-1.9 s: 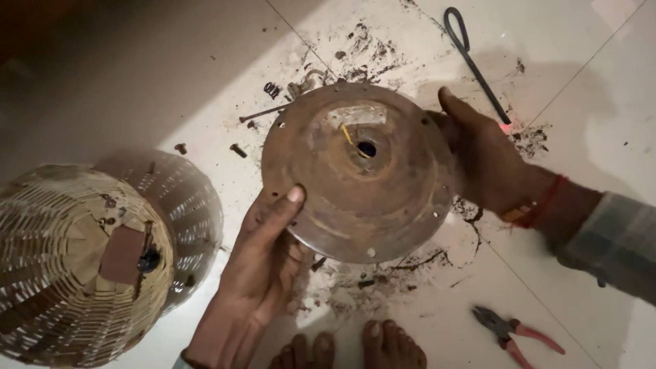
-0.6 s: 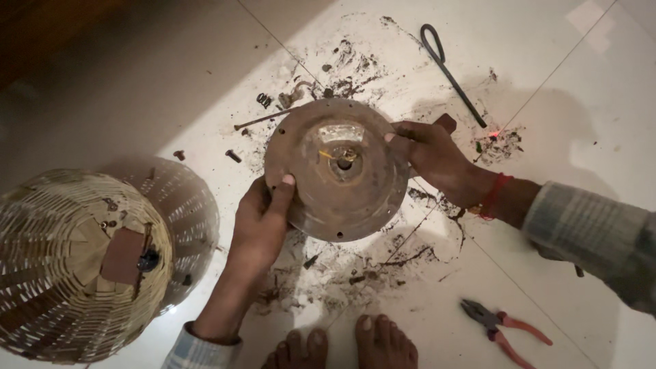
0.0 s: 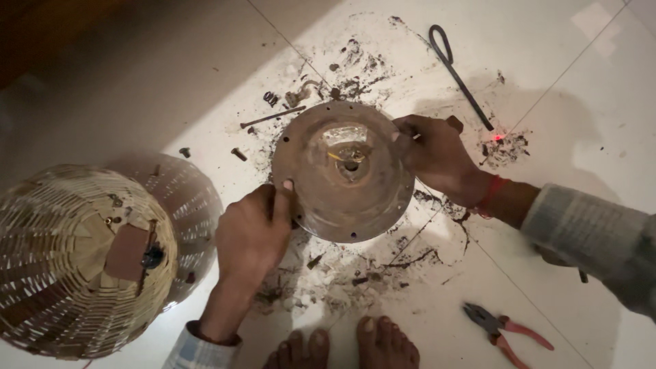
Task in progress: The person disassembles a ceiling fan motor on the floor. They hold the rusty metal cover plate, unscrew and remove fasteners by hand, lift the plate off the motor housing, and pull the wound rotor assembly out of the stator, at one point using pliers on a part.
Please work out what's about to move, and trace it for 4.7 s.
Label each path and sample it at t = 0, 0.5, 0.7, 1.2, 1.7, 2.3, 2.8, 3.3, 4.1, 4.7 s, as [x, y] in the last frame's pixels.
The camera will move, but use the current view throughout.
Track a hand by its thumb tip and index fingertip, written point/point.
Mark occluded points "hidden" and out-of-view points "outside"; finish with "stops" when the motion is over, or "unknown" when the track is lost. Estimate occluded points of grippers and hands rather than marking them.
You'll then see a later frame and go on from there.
rusty round metal cover plate: [343, 171] [307, 166] [283, 152] [279, 165] [299, 214] [279, 160] [301, 136] [315, 145] [334, 149] [309, 195]
left hand: [286, 184]/[282, 210] [251, 194]/[249, 216] [226, 168]/[223, 197] [217, 175]/[201, 202] [229, 249]/[226, 244] [277, 176]/[203, 147] [306, 176]/[227, 143] [252, 143]/[237, 135] [269, 176]/[241, 158] [250, 197]/[234, 182]
right hand: [396, 135]/[394, 136] [348, 118]/[358, 119] [335, 106]/[345, 109] [336, 129]/[342, 122] [334, 219]/[313, 168] [312, 141]/[337, 111] [331, 138]/[356, 97] [369, 144]/[383, 118] [376, 130]/[389, 119] [359, 131]/[349, 137]

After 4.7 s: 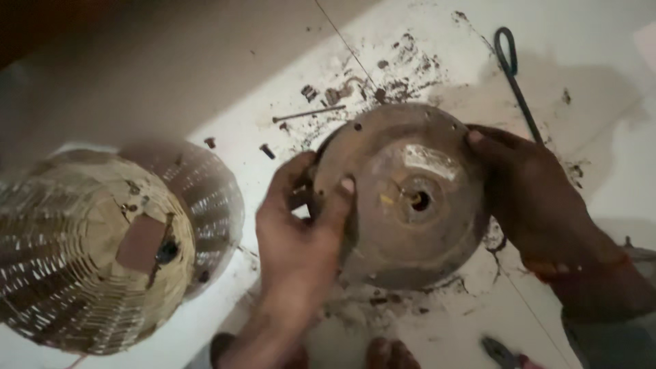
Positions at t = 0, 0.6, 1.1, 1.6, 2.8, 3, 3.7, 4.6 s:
rusty round metal cover plate: [402, 195] [474, 209] [423, 252] [427, 267] [445, 229] [453, 241] [462, 226] [444, 228]
short rusty bolt: [335, 255] [335, 255] [335, 255] [335, 255] [335, 255] [335, 255] hidden [365, 204]
left hand: [345, 190]/[319, 169] [374, 196]/[372, 153] [327, 227]/[321, 197] [323, 243]/[319, 212] [351, 319]/[348, 254] [364, 339]/[360, 268] [331, 346]/[330, 330] [346, 330]/[354, 308]
right hand: [473, 132]/[448, 135] [560, 143]/[518, 149] [516, 197]/[486, 195] [519, 205]/[471, 195] [583, 178]/[502, 151] [583, 180]/[499, 161] [588, 193]/[514, 180] [561, 187]/[498, 177]

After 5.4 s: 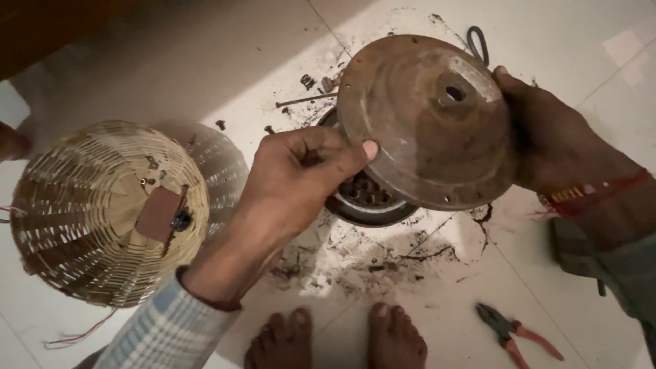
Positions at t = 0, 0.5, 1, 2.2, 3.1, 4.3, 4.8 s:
rusty round metal cover plate: [426, 122] [435, 100] [389, 146] [379, 151] [378, 148] [373, 155] [372, 157]
short rusty bolt: [373, 152] [353, 178] [337, 200] [336, 197] [341, 198] [332, 192] hidden
left hand: [362, 158]/[354, 177] [383, 124]/[375, 138] [331, 205]/[323, 215] [331, 200]/[316, 218] [336, 202]/[327, 215] [327, 195]/[324, 209] [311, 214]/[319, 190]
right hand: [500, 67]/[462, 83] [480, 72]/[438, 82] [459, 96]/[422, 113] [436, 99]/[400, 112] [428, 92]/[411, 121] [417, 124]/[445, 136] [420, 129]/[428, 117]

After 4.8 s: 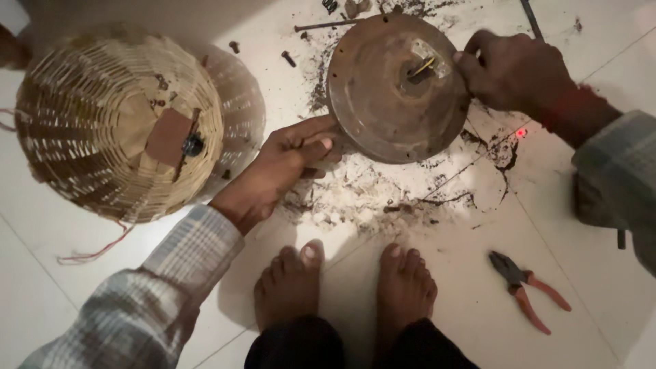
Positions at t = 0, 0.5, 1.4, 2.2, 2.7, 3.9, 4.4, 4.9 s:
rusty round metal cover plate: [399, 88] [392, 119] [377, 141] [376, 140] [377, 135] [386, 136] stops
left hand: [331, 142]/[339, 123] [333, 184]/[343, 141] [329, 202]/[329, 143] [321, 216]/[321, 175] [321, 202]/[320, 163] [305, 204]/[313, 183] [309, 188]/[315, 165] [306, 185]/[312, 162]
right hand: [452, 60]/[461, 48] [369, 169]/[359, 148] [355, 180]/[352, 164] [348, 176]/[347, 166] [350, 174]/[350, 162] [349, 183]/[352, 160] [399, 129]/[389, 109] [412, 52]/[418, 53]

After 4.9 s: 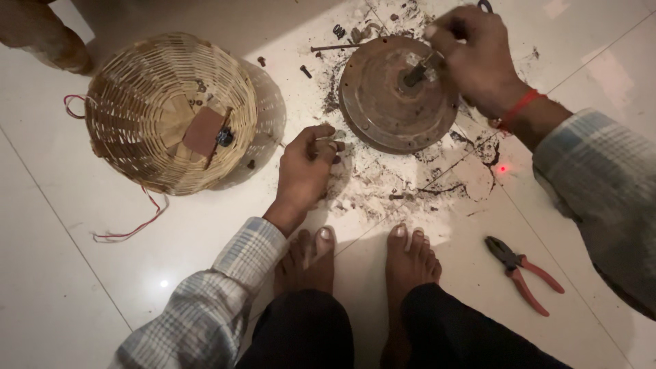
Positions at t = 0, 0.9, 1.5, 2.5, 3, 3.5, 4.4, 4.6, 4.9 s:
rusty round metal cover plate: [399, 93] [413, 48] [412, 50] [411, 60] [410, 69] [409, 68] [401, 93] stops
short dark bolt: [305, 72] [305, 72] [305, 72] [305, 72] [305, 72] [305, 72] [305, 72] [305, 72] [317, 80]
left hand: [333, 140]/[335, 126] [379, 84]/[384, 72] [384, 83]/[383, 59] [384, 87]/[385, 52] [364, 64]/[367, 34] [368, 64]/[366, 42] [343, 46]/[339, 52] [322, 42]/[313, 25] [330, 46]/[322, 43]
right hand: [417, 24]/[421, 30] [437, 4]/[441, 18] [452, 33]/[451, 27] [457, 42]/[453, 50] [462, 64]/[454, 68] [461, 52]/[448, 71] [465, 60]/[445, 87] [465, 61]/[448, 91] [461, 57]/[452, 85]

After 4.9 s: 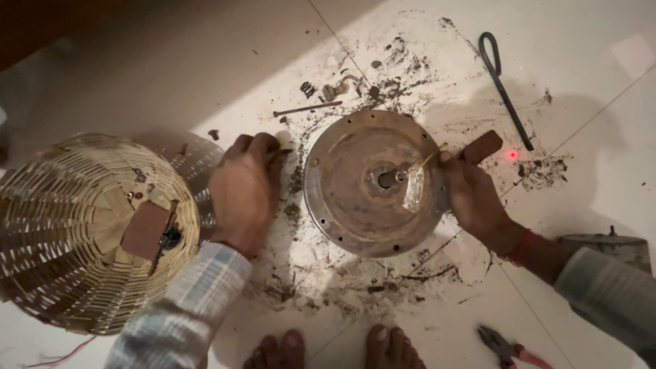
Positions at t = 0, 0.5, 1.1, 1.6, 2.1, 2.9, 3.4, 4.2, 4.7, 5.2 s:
short dark bolt: [282, 152] [398, 147] [433, 91] [430, 126] [427, 131] [425, 134] [425, 135] hidden hidden hidden
left hand: [279, 154]/[270, 147] [383, 160]/[379, 136] [360, 164]/[330, 126] [354, 186]/[314, 143] [353, 183]/[311, 141] [353, 184]/[313, 143] [354, 186]/[314, 145] [381, 117]/[375, 102] [368, 120]/[357, 102] [352, 253]/[347, 248]
right hand: [446, 156]/[437, 177] [408, 148]/[395, 128] [450, 101]/[431, 99] [442, 125]/[439, 110] [435, 139]/[436, 128] [434, 147]/[428, 137] [430, 144]/[434, 137] [429, 144]/[432, 135] [431, 164]/[446, 155] [428, 212]/[445, 200]

